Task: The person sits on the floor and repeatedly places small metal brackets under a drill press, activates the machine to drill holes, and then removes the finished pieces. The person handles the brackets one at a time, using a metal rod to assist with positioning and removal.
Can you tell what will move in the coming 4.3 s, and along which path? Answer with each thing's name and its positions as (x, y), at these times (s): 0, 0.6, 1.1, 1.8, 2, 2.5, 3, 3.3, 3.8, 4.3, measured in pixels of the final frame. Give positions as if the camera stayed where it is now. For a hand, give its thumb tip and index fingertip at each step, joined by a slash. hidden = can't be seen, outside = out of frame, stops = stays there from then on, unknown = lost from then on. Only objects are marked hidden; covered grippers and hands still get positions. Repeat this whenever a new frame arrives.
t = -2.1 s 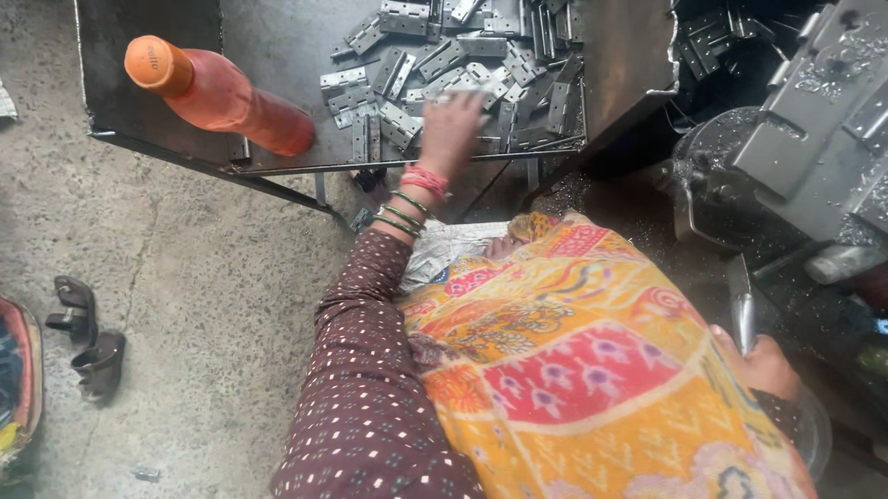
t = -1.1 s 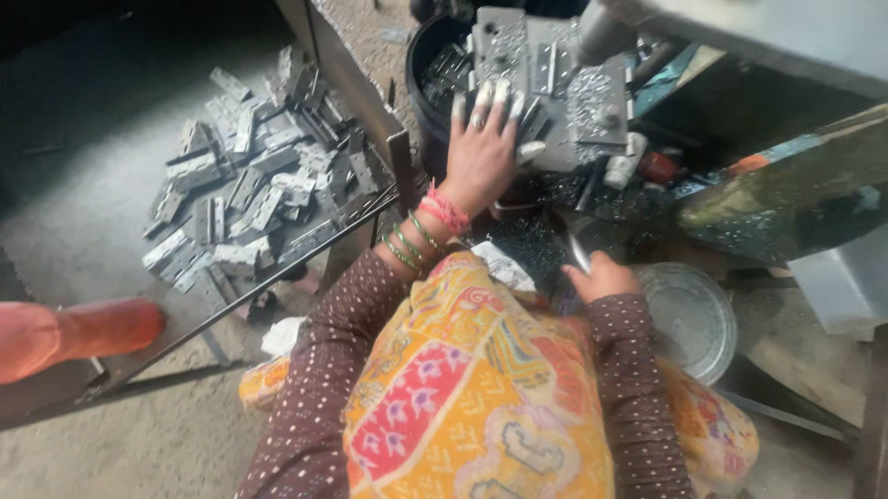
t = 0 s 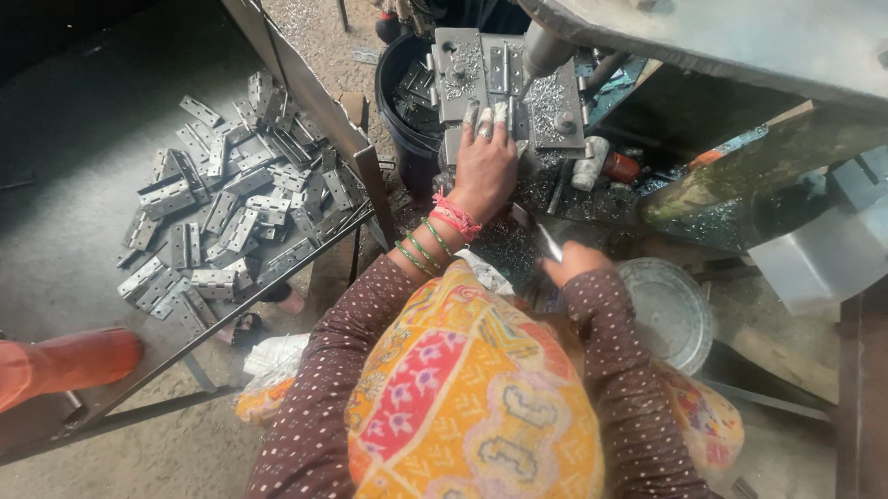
steel hinge bracket: (505, 68) (505, 68) (507, 61) (509, 31) (511, 28) hidden hidden hidden hidden hidden
steel hinge bracket: (506, 118) (509, 115) (507, 110) (508, 76) (511, 72) (529, 173) (497, 123) (521, 145) (511, 106) (515, 94)
left hand: (507, 151)/(503, 130) (504, 148)/(501, 126) (508, 132)/(507, 113) (507, 115)/(504, 111) (503, 118)/(502, 122) (521, 202)/(528, 180) (500, 139)/(486, 99) (520, 177)/(513, 147) (506, 143)/(504, 120) (506, 144)/(504, 123)
right hand: (545, 262)/(565, 261) (545, 262)/(566, 263) (545, 267)/(566, 266) (535, 270)/(553, 271) (526, 277)/(542, 275) (543, 265)/(567, 266) (543, 264)/(567, 266) (546, 263)/(567, 264) (535, 277)/(552, 276) (530, 282)/(547, 276)

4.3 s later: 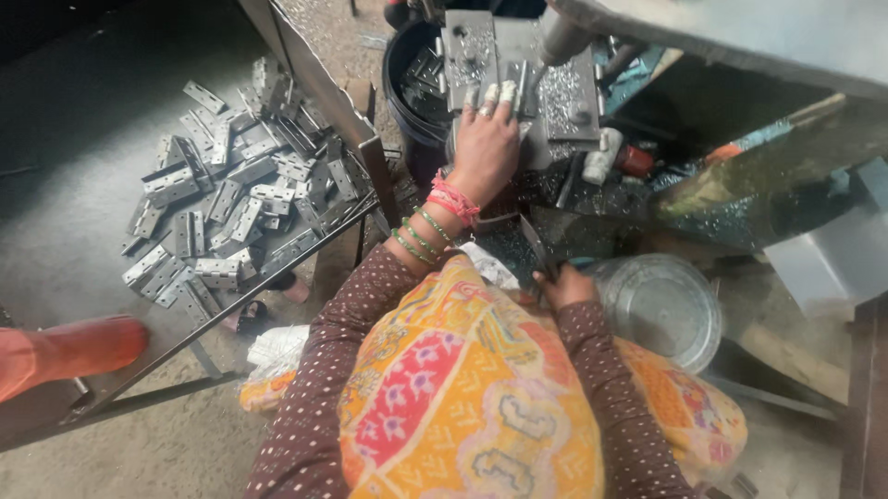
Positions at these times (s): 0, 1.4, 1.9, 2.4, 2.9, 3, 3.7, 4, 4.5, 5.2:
drill press feed lever: (538, 249) (558, 248) (558, 242) (554, 242) (538, 251) (553, 243) (552, 245) (548, 252) (556, 241) (558, 243)
steel hinge bracket: (518, 87) (517, 78) (517, 78) (517, 78) (514, 61) (512, 54) (517, 25) hidden hidden hidden
steel hinge bracket: hidden (211, 215) (493, 127) (521, 141) (515, 110) (515, 102) (520, 72) (520, 82) (539, 159) (526, 130)
left hand: (508, 140)/(506, 118) (223, 227)/(214, 205) (476, 136)/(475, 103) (526, 173)/(518, 142) (513, 150)/(510, 137) (512, 136)/(510, 123) (515, 117)/(512, 113) (514, 121)/(512, 111) (528, 171)/(541, 149) (526, 164)/(524, 139)
right hand: (530, 279)/(547, 274) (550, 272)/(581, 274) (550, 262)/(577, 263) (548, 263)/(573, 264) (533, 278)/(550, 278) (549, 267)/(568, 271) (548, 267)/(565, 272) (545, 275)/(564, 275) (547, 262)/(577, 264) (550, 266)/(576, 268)

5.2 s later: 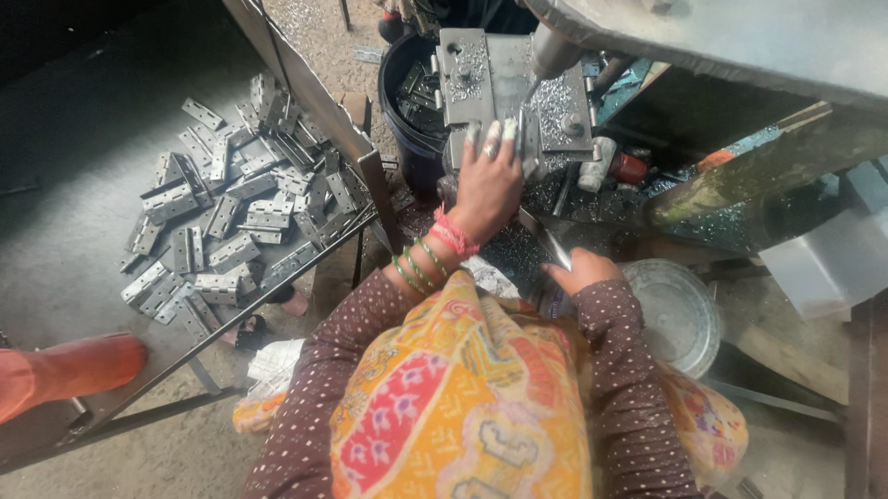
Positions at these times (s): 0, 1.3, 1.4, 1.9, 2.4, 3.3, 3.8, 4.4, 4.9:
drill press feed lever: (554, 245) (547, 248) (535, 255) (560, 251) (562, 251) (534, 250) (593, 274) stops
steel hinge bracket: (519, 133) (507, 78) (504, 79) (511, 91) stops
steel hinge bracket: hidden hidden hidden hidden (206, 217) (281, 196) (526, 228) (509, 233) (516, 247)
left hand: (519, 167)/(516, 142) (505, 129)/(502, 114) (504, 122)/(503, 106) (296, 174)/(270, 161) (227, 230)/(205, 214) (278, 219)/(263, 191) (493, 265)/(496, 225) (490, 258)/(486, 215) (504, 271)/(498, 227)
right hand: (546, 269)/(573, 270) (544, 272)/(563, 273) (533, 277)/(553, 279) (556, 276)/(586, 279) (558, 277)/(590, 282) (523, 276)/(545, 245) (548, 239)/(548, 222) (538, 252)/(537, 230) (534, 255)/(544, 223)

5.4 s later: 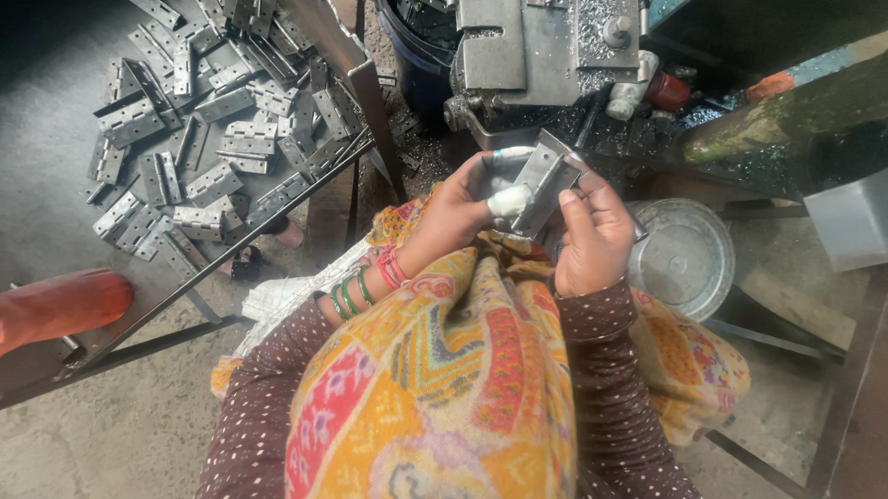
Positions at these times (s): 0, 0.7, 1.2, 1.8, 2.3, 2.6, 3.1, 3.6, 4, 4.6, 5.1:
drill press feed lever: (629, 223) (629, 223) (577, 178) (567, 190) (558, 201) (551, 208) (552, 198) (573, 186) (573, 182) (574, 187) (564, 194)
steel hinge bracket: (545, 3) (545, 3) (545, 3) outside outside hidden hidden hidden hidden hidden hidden
steel hinge bracket: (542, 187) (538, 64) (532, 26) (540, 14) (543, 3) outside outside (549, 86) (539, 26) (551, 38) (541, 32)
left hand: (517, 199)/(521, 160) (541, 128)/(556, 100) (531, 69)/(526, 47) (529, 49)/(529, 32) (531, 54)/(526, 39) (529, 40)/(527, 31) (535, 26)/(532, 18) (543, 122)/(547, 97) (542, 67)/(550, 40) (559, 75)/(542, 50) (536, 67)/(535, 33)
right hand: (568, 197)/(570, 167) (607, 175)/(629, 144) (565, 205)/(586, 210) (561, 215)/(582, 211) (552, 223)/(572, 221) (549, 228)/(572, 223) (551, 220)/(570, 217) (566, 206)/(591, 207) (562, 209)/(591, 211) (562, 213)/(587, 212) (555, 215)/(579, 213)

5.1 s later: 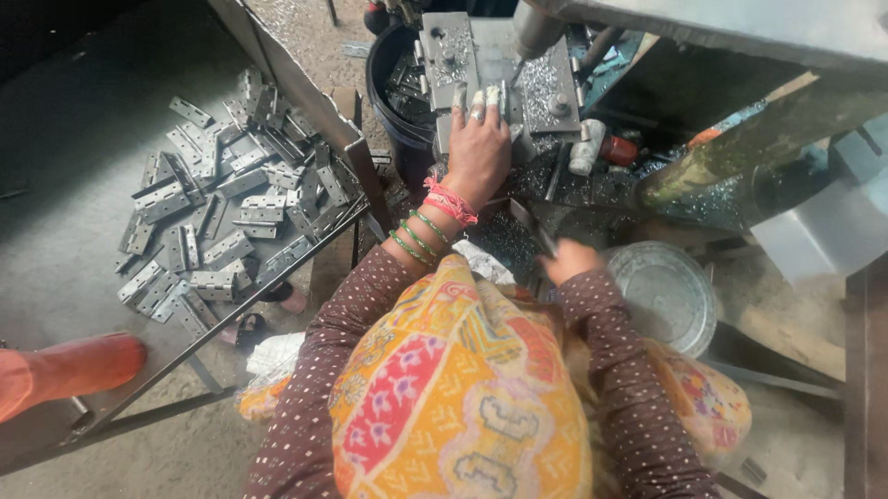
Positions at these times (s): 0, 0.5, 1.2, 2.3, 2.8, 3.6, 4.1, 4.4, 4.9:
steel hinge bracket: (501, 103) (498, 98) (499, 76) (501, 61) (501, 61) (501, 61) (501, 61) (501, 61) (496, 49)
steel hinge bracket: hidden hidden hidden hidden (220, 186) (224, 167) (503, 121) (508, 139) (498, 100)
left hand: (500, 130)/(497, 103) (496, 126)/(492, 105) (498, 110)/(491, 101) (463, 150)/(458, 127) (242, 191)/(225, 172) (228, 187)/(199, 154) (494, 137)/(481, 106) (519, 172)/(499, 146) (499, 127)/(490, 107)

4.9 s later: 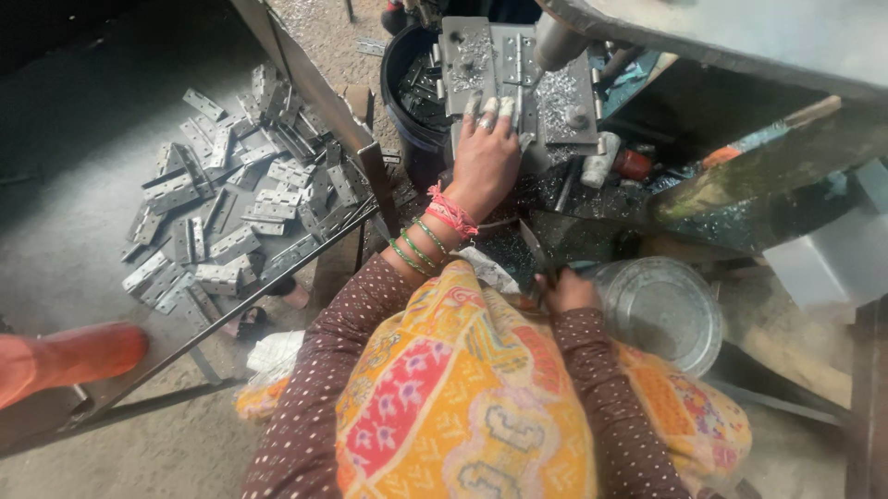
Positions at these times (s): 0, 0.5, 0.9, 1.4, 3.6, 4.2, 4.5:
drill press feed lever: (538, 252) (549, 252) (557, 247) (562, 245) hidden (574, 262) (551, 270)
steel hinge bracket: (518, 60) (524, 48) (525, 42) (524, 33) hidden hidden hidden
steel hinge bracket: (518, 109) (522, 97) (521, 90) (522, 80) hidden (536, 131) (532, 128)
left hand: (516, 137)/(509, 116) (518, 125)/(513, 113) (513, 130)/(510, 117) (514, 123)/(511, 122) (543, 162)/(542, 129) (534, 158)/(529, 127) (529, 156)/(523, 131)
right hand: (539, 273)/(557, 273) (550, 276)/(568, 269) (549, 271)/(572, 273) (557, 270)/(579, 269) (580, 270)/(603, 264) (567, 285)/(594, 283) (551, 294)/(572, 296)

